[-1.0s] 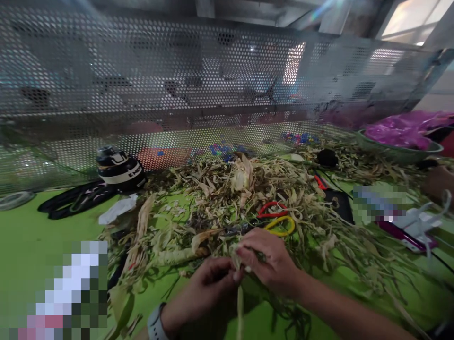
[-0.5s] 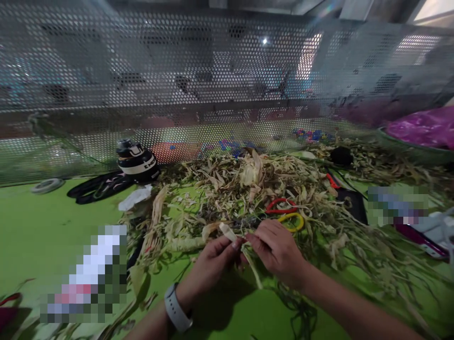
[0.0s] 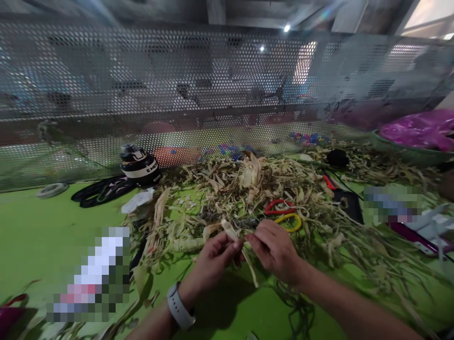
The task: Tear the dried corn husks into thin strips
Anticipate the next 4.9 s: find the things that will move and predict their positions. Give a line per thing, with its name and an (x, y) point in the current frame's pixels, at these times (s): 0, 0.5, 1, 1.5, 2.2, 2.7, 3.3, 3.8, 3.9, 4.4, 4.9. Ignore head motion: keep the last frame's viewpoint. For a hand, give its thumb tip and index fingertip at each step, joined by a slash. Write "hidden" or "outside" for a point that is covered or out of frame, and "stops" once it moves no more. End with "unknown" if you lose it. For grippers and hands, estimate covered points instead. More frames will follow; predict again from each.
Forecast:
small tied corn husk bundle: (238, 241) (243, 258) (235, 242) (235, 230) (232, 232) (236, 240) (247, 254) (236, 234) (237, 234) (231, 230) (236, 236)
left hand: (244, 243)/(243, 248) (259, 270)/(246, 284) (244, 244)/(243, 254) (235, 236)/(240, 226) (236, 236)/(238, 229) (250, 248)/(253, 242) (254, 264)/(242, 279) (243, 242)/(250, 246) (244, 244)/(251, 244) (234, 240)/(232, 225) (239, 241)/(233, 223)
right hand: (249, 238)/(256, 252) (239, 253)/(238, 256) (247, 232)/(253, 243) (251, 226)/(257, 238) (242, 249)/(242, 256) (246, 233)/(255, 248) (247, 235)/(245, 241) (245, 238)/(241, 238) (245, 238)/(240, 237) (247, 238)/(246, 236) (238, 242)/(240, 242)

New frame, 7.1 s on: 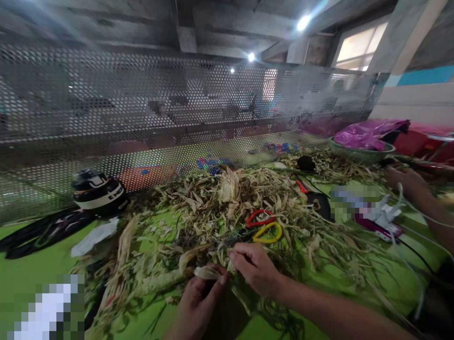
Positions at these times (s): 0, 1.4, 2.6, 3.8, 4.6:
small tied corn husk bundle: (216, 274) (221, 287) (221, 286) (213, 270) (224, 277)
large dried corn husk cluster: (228, 186) (228, 186) (228, 186) (227, 182) (219, 177)
left hand: (230, 276)/(230, 281) (240, 287)/(237, 289) (242, 289)/(239, 287) (225, 273)/(231, 264) (228, 272)/(230, 267)
right hand: (229, 253)/(244, 268) (223, 266)/(237, 278) (221, 270)/(236, 281) (232, 187)/(232, 188) (230, 176)/(230, 177)

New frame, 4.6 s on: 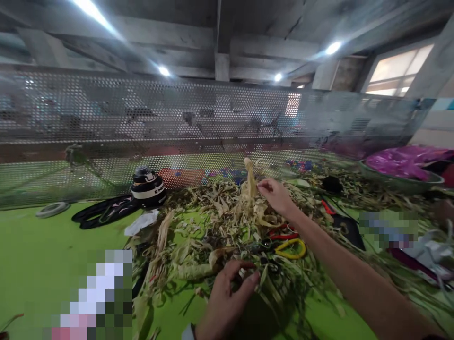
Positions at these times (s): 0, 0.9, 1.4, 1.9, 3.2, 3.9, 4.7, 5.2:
large dried corn husk cluster: (249, 187) (248, 189) (250, 209) (258, 196) (211, 182) (221, 187) stops
pale corn husk leaf: hidden hidden hidden hidden (260, 207) (260, 212) (254, 221) (257, 227)
left hand: (256, 274)/(256, 272) (251, 208)/(243, 184) (243, 213)/(238, 199) (252, 218)/(250, 212) (222, 195)/(214, 192) (249, 205)/(246, 202) (249, 230)/(249, 238) (265, 253)/(258, 260)
right hand: (259, 187)/(258, 188) (253, 207)/(255, 204) (257, 210)/(256, 214) (254, 210)/(254, 215) (260, 187)/(258, 188) (262, 203)/(254, 202) (257, 219)/(255, 225) (262, 213)/(258, 222)

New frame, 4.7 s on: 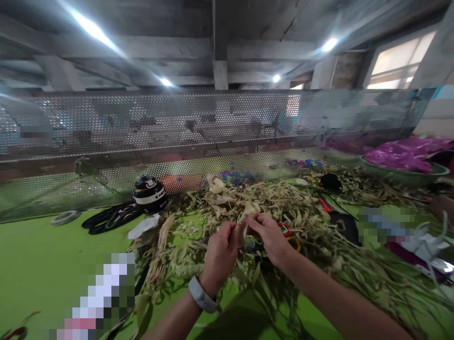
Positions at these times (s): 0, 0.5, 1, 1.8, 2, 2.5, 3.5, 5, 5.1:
small tied corn husk bundle: (250, 280) (250, 280) (250, 280) (250, 280) (250, 280) (250, 280) (250, 280) (242, 250) (242, 256)
pale corn husk leaf: (245, 219) (248, 225) (243, 223) (213, 235) (225, 237) (226, 238) (231, 233) (256, 250) (255, 258)
left hand: (239, 228)/(240, 236) (253, 248)/(247, 256) (241, 233)/(238, 235) (206, 215)/(204, 223) (221, 222)/(219, 229) (217, 217)/(220, 225) (226, 222)/(226, 235) (256, 255)/(253, 265) (257, 264)/(256, 272)
right hand: (245, 217)/(245, 223) (251, 211)/(249, 220) (242, 221)/(242, 228) (263, 199)/(269, 197) (241, 222)/(245, 226) (226, 243)/(234, 247) (230, 238)/(239, 242) (253, 239)/(266, 255) (252, 242)/(257, 255)

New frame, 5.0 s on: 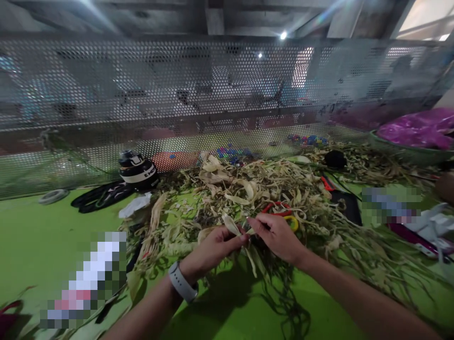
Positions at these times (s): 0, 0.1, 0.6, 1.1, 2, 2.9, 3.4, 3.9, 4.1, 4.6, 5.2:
small tied corn husk bundle: (237, 232) (237, 238) (250, 256) (224, 224) (223, 227) (226, 251) (234, 260) (232, 258) (232, 257) (232, 258) (238, 264)
pale corn husk leaf: (252, 231) (251, 239) (271, 268) (260, 251) (244, 227) (238, 246) (247, 255) (245, 253) (244, 252) (244, 252) (249, 258)
broad corn husk leaf: (238, 199) (238, 199) (238, 199) (238, 199) (238, 199) (238, 199) (238, 199) (230, 180) (231, 179) (245, 186) (246, 192)
left hand: (251, 239)/(249, 247) (252, 248)/(251, 255) (264, 259)/(267, 281) (237, 223)/(236, 233) (230, 220)/(232, 220) (232, 254)/(235, 258) (239, 266)/(242, 272) unknown
right hand: (249, 221)/(263, 237) (248, 225)/(253, 237) (244, 226)/(245, 232) (241, 237)/(251, 252) (232, 256)/(240, 270) (254, 246)/(257, 246) (250, 208)/(252, 211) (236, 187)/(236, 189) (240, 184)/(237, 184) (265, 189)/(258, 175) (257, 191)/(257, 190)

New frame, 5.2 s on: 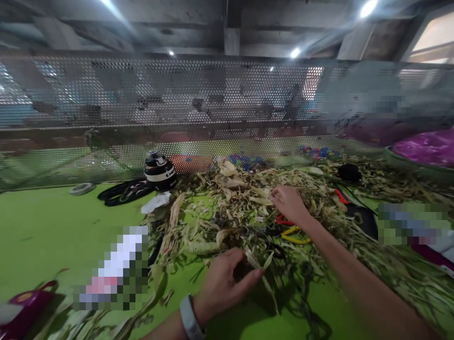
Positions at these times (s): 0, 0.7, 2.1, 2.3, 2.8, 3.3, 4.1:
broad corn husk leaf: (261, 198) (253, 193) (241, 205) (247, 216) (249, 222) (237, 214) (253, 207)
left hand: (260, 271)/(254, 274) (248, 208)/(246, 203) (243, 205)/(241, 211) (249, 215)/(245, 224) (249, 219)/(246, 225) (239, 206)/(234, 213) (243, 217)/(252, 217)
right hand: (272, 198)/(272, 197) (263, 199)/(266, 203) (250, 215)/(254, 220) (252, 217)/(252, 220) (256, 223)/(255, 227) (284, 194)/(283, 198) (255, 203)/(255, 210)

